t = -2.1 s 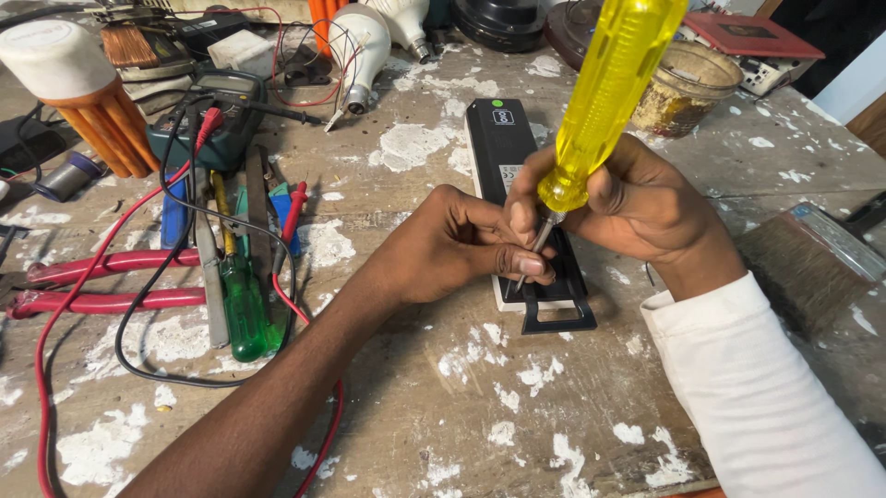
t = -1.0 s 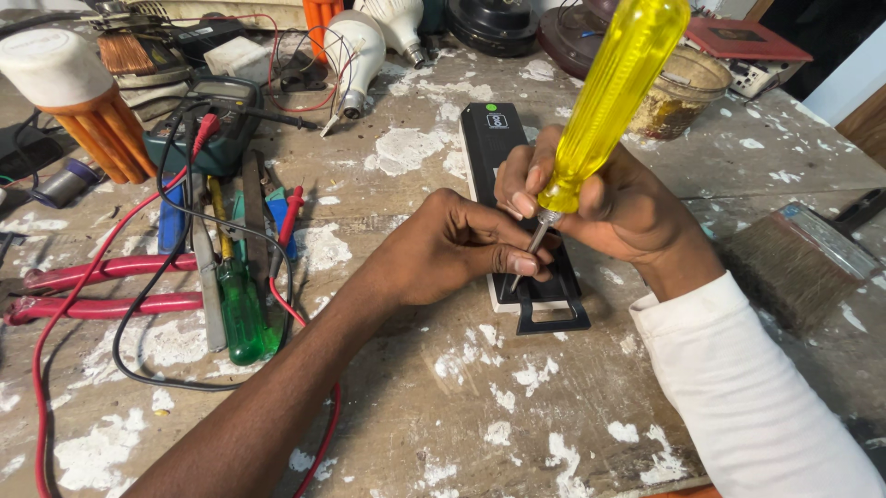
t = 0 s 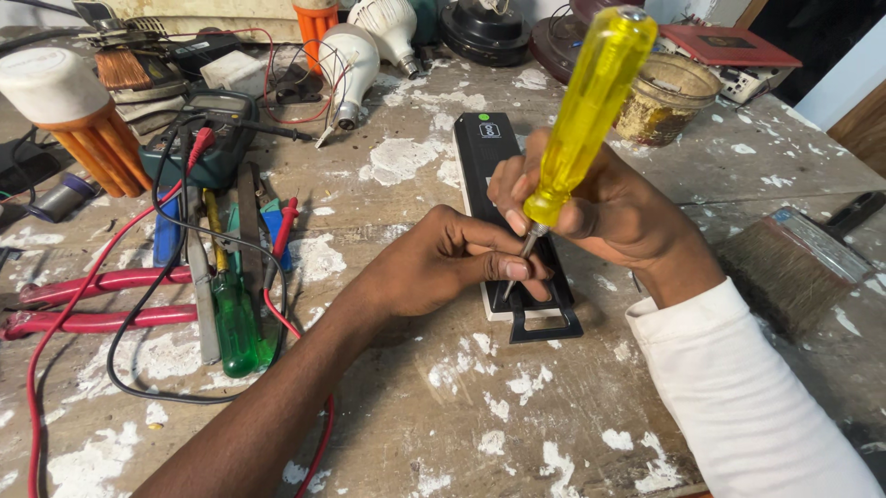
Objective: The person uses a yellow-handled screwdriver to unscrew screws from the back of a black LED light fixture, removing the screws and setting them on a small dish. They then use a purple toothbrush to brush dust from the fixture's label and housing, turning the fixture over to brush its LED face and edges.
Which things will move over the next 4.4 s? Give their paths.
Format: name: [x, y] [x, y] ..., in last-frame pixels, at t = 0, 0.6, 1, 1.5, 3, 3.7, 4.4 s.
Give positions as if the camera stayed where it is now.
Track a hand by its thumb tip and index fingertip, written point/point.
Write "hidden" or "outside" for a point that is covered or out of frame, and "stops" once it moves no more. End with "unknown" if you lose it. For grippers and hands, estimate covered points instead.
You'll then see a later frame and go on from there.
yellow-handled screwdriver: [565, 166] [546, 156] [554, 159] [532, 153] [560, 159] stops
left hand: [524, 272]/[541, 272] [522, 271]/[530, 276] [522, 280]/[535, 269] [518, 273]/[525, 273] [522, 270]/[536, 265] [523, 266]/[529, 263] [520, 264]/[525, 255]
right hand: [568, 222]/[531, 210] [575, 175]/[486, 184] [561, 225]/[518, 209] [572, 181]/[479, 189] [558, 214]/[527, 201] [576, 190]/[514, 199] [569, 213]/[512, 194]

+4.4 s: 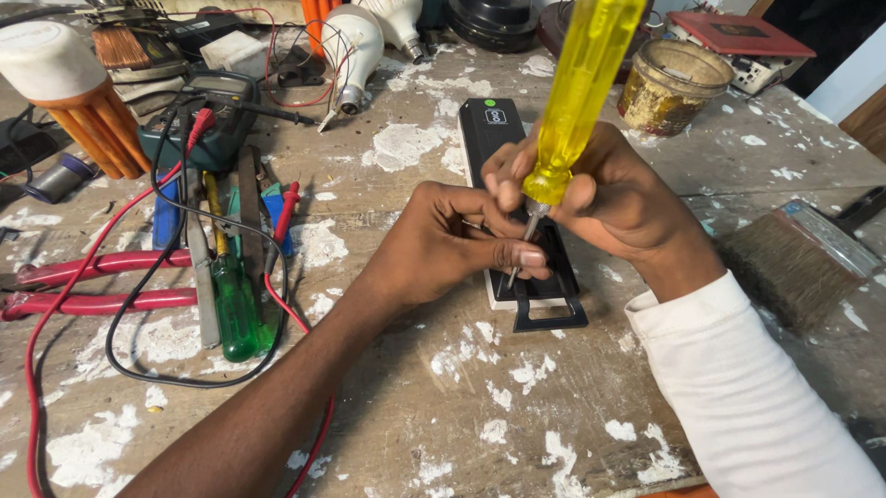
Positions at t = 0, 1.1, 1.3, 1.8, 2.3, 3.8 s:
right hand: [577, 200]/[518, 180] [586, 196]/[534, 193] [574, 198]/[532, 181] [592, 161]/[539, 189] [566, 198]/[522, 189] [570, 209]/[515, 174]

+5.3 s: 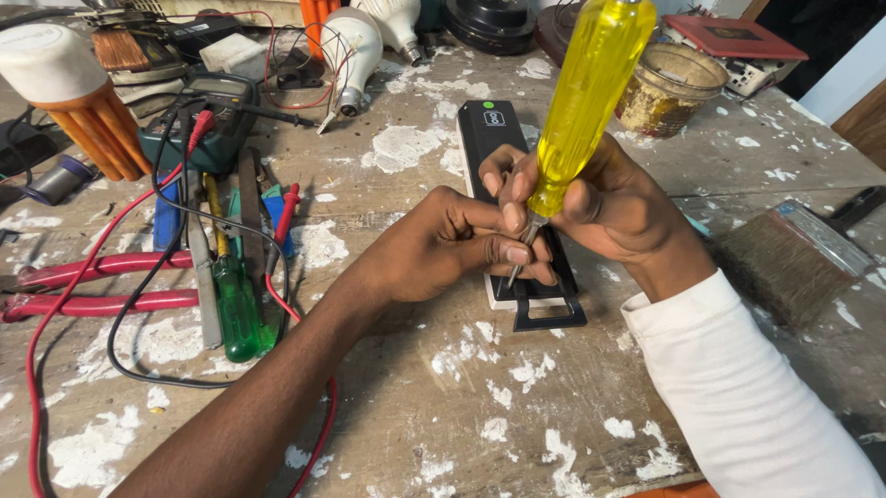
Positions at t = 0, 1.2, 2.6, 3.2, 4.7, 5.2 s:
yellow-handled screwdriver: [565, 152] [568, 161] [458, 155] [589, 110] [547, 159] [547, 159]
black LED light fixture: [512, 205] [512, 205] [513, 206] [511, 203] [478, 212] [466, 214]
purple toothbrush: [691, 223] [691, 223] [691, 223] [691, 223] [637, 82] [528, 242]
left hand: [520, 255]/[541, 256] [525, 270]/[536, 257] [452, 154]/[459, 148] [525, 329]/[529, 260] [478, 304]/[458, 168] [431, 303]/[424, 196]
right hand: [577, 198]/[521, 199] [566, 234]/[530, 218] [486, 181]/[478, 122] [608, 128]/[612, 122] [623, 124]/[619, 107] [517, 255]/[460, 240]

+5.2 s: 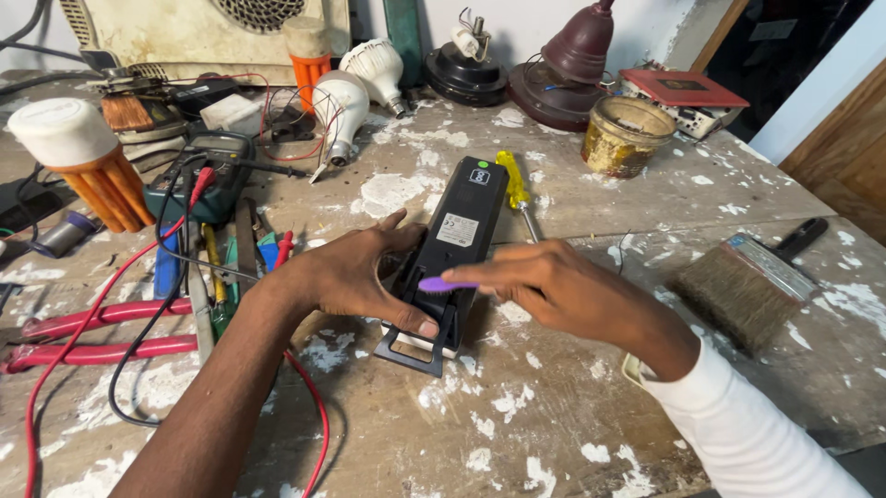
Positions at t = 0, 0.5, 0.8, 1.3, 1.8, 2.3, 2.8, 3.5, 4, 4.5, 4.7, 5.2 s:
purple toothbrush: [501, 282] [497, 281] [538, 234] [540, 245] [399, 394] [448, 275] [511, 251] [522, 249] [531, 248] [505, 282] [537, 222] [523, 252]
left hand: [419, 338]/[410, 235] [424, 338]/[414, 238] [433, 282]/[418, 185] [403, 233]/[386, 247] [389, 247]/[379, 259] [411, 243]/[400, 250] [424, 228]/[402, 253] [427, 233]/[410, 255] [428, 232]/[406, 262] [424, 239]/[417, 243] [428, 240]/[418, 256] [475, 330]/[412, 271]
right hand: [498, 289]/[444, 277] [504, 283]/[447, 274] [524, 243]/[473, 218] [527, 250]/[479, 220] [358, 415]/[270, 449] [455, 290]/[425, 237] [512, 260]/[456, 229] [526, 249]/[472, 235] [527, 255]/[481, 240] [498, 287]/[438, 267] [527, 237]/[478, 218] [518, 267]/[459, 232]

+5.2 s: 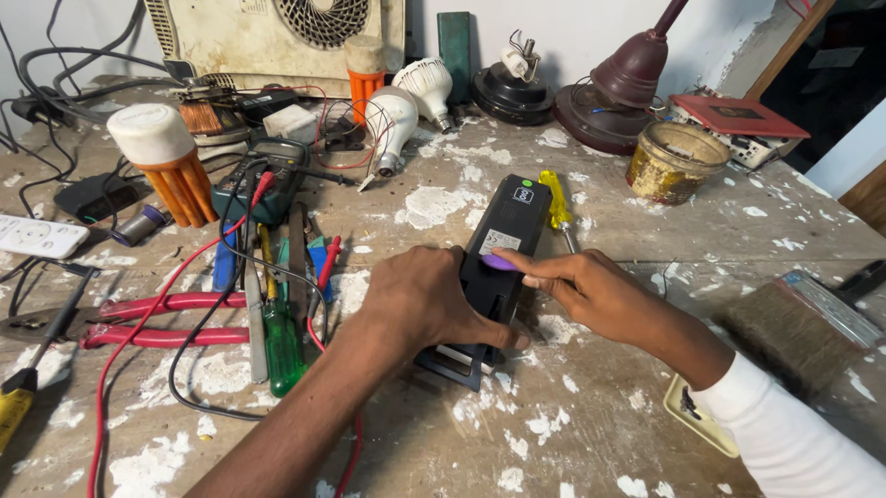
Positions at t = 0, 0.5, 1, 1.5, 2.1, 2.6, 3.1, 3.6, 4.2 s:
black LED light fixture: [493, 267] [481, 304] [478, 311] [482, 313] [485, 315] [485, 313] [484, 312] [483, 311] [474, 307]
purple toothbrush: [570, 274] [558, 311] [597, 253] [594, 247] [588, 271] [592, 233] [609, 238] [555, 303] hidden
left hand: [507, 347]/[447, 282] [486, 399]/[442, 312] [447, 380]/[455, 258] [454, 382]/[457, 262] [459, 376]/[456, 261] [459, 376]/[455, 262] [454, 370]/[456, 260] [450, 371]/[459, 262] [437, 331]/[463, 259]
right hand: [553, 287]/[496, 248] [543, 321]/[477, 271] [580, 255]/[518, 222] [584, 246]/[522, 210] [576, 279]/[511, 239] [579, 231]/[521, 200] [580, 229]/[535, 200] [552, 307]/[477, 290] [505, 400]/[443, 370]

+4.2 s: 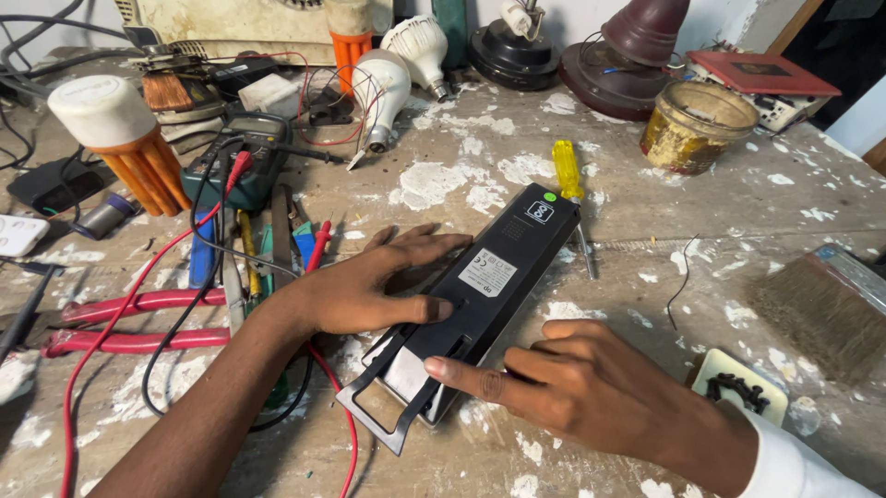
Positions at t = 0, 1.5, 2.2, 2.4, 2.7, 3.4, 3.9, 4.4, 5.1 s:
purple toothbrush: hidden [536, 300] [509, 324] [535, 298] [496, 346] [515, 318] [453, 367] [473, 338] [535, 295]
left hand: [438, 319]/[465, 240] [453, 294]/[472, 245] [451, 294]/[470, 245] [451, 293]/[472, 245] [452, 292]/[475, 246] [451, 289]/[474, 248] [449, 277]/[475, 260] stops
right hand: [512, 389]/[446, 363] [495, 338]/[442, 338] [460, 381]/[410, 363] [478, 348]/[427, 339] [442, 393]/[385, 388] [463, 373]/[417, 357] [387, 496]/[347, 394] [435, 370]/[363, 340] [492, 305]/[411, 272]

